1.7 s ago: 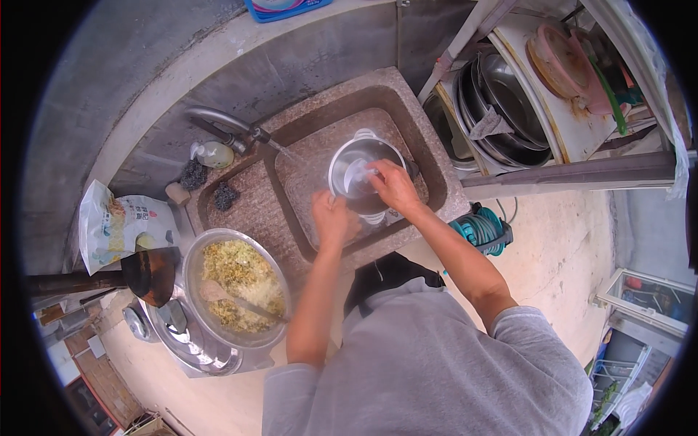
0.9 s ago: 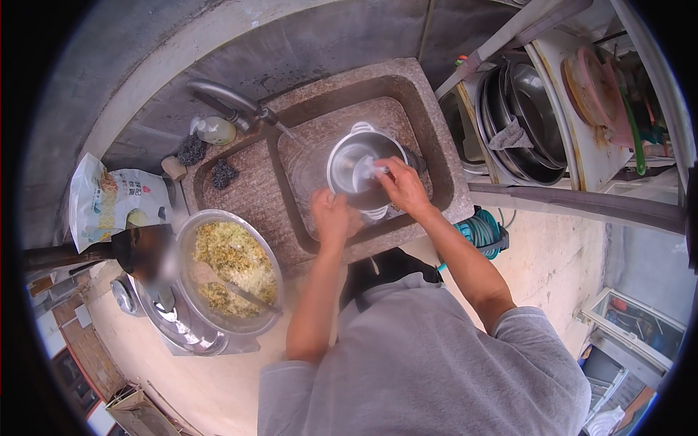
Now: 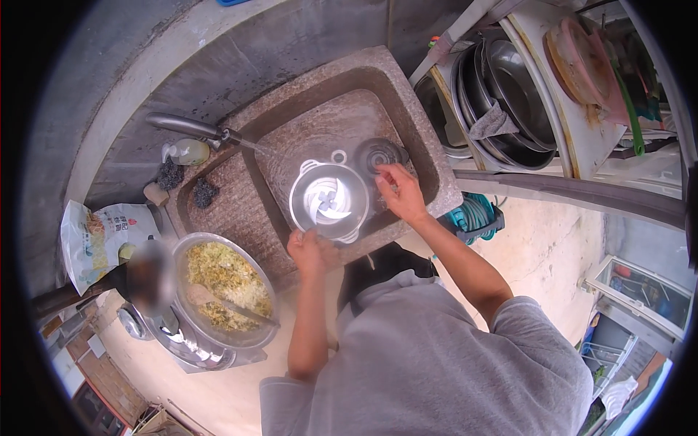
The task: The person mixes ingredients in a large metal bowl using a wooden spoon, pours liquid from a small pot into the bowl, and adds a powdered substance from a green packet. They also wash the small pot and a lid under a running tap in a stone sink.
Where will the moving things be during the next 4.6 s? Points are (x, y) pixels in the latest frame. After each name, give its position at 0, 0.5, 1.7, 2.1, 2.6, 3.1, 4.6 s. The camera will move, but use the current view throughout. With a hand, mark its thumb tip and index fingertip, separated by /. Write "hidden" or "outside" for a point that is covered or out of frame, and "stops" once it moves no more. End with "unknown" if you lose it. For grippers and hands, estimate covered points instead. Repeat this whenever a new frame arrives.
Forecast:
small steel chopper pot: (328, 202) (316, 223) (288, 242) (285, 243) (293, 251) stops
white chopper blade: (328, 201) (319, 215) (290, 236) (286, 239) (295, 247) stops
round translucent gray lid: (378, 159) (397, 151) (299, 152) (299, 152) (276, 160) (294, 169) (257, 158)
left hand: (316, 228)/(316, 228) (309, 247)/(308, 248) (289, 271)/(287, 273) (285, 272)/(283, 274) (293, 281)/(289, 284) (293, 281)/(291, 282) (291, 279)/(289, 276)
right hand: (379, 180)/(379, 170) (410, 168)/(414, 168) (315, 167)/(321, 161) (305, 163)/(317, 150) (293, 182)/(278, 158) (320, 189)/(295, 175) (273, 180)/(265, 153)

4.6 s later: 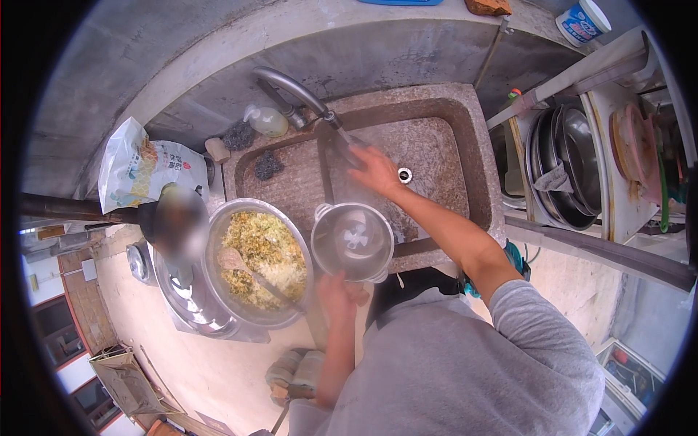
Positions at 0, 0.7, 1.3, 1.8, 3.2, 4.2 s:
small steel chopper pot: (352, 242) (342, 248) (380, 240) (489, 238) (532, 236) (522, 232)
white chopper blade: (356, 238) (355, 238) (388, 223) hidden hidden hidden
round translucent gray lid: (349, 149) (370, 160) (461, 198) (532, 245) (534, 236) (522, 230)
left hand: (343, 271)/(341, 268) (340, 271)/(340, 270) (365, 242)/(365, 248) (427, 233)/(430, 232) (468, 245)/(467, 245) (482, 244)/(475, 248)
right hand: (351, 175)/(350, 148) (384, 132)/(384, 131) (474, 176)/(481, 165) (491, 262)/(484, 238) (506, 277)/(503, 260) (532, 252)/(538, 247)

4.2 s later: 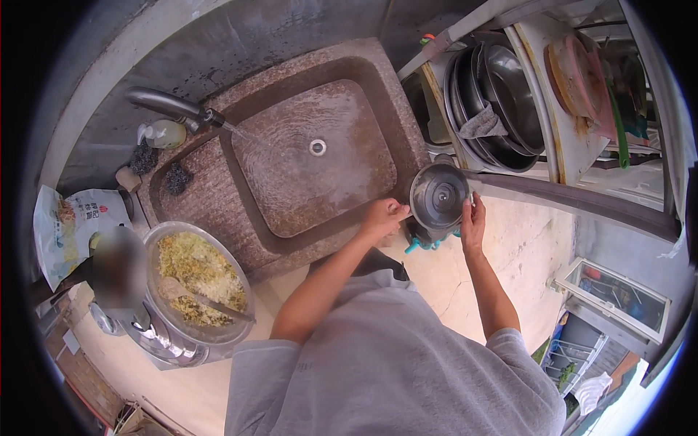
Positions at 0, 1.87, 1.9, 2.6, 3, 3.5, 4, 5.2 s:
small steel chopper pot: (440, 201) (165, 285) stops
round translucent gray lid: (441, 195) (175, 280) stops
brown dishcloth: hidden (243, 147) (246, 142) (236, 146) (241, 138) (246, 129) (235, 146) hidden
left hand: (407, 206)/(401, 212) (233, 145)/(238, 145) (232, 142)/(237, 144) (215, 143)/(226, 133) (236, 135)/(252, 126) (257, 149)/(253, 135) (214, 144)/(226, 129) (248, 177)/(239, 179)
right hand: (466, 201)/(473, 193) (252, 135)/(247, 132) (255, 135)/(250, 131) (233, 129)/(231, 129) (229, 196)/(222, 187) (237, 121)/(235, 126) (225, 123)/(224, 133) (204, 147)/(205, 121)

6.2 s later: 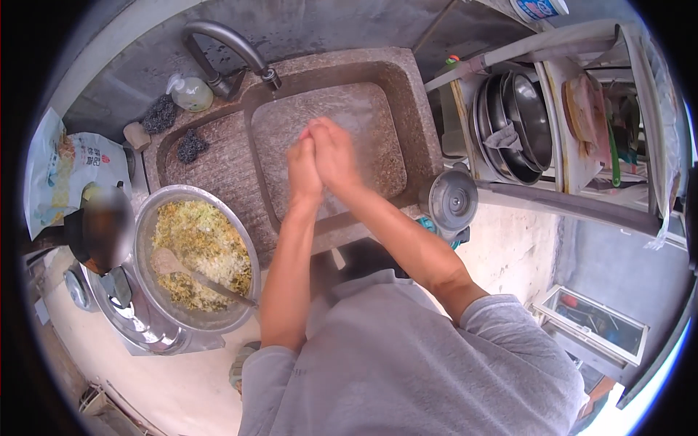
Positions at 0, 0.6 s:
left hand: (304, 134)/(324, 136) (312, 195)/(310, 184)
right hand: (317, 126)/(306, 136) (314, 208)/(309, 192)

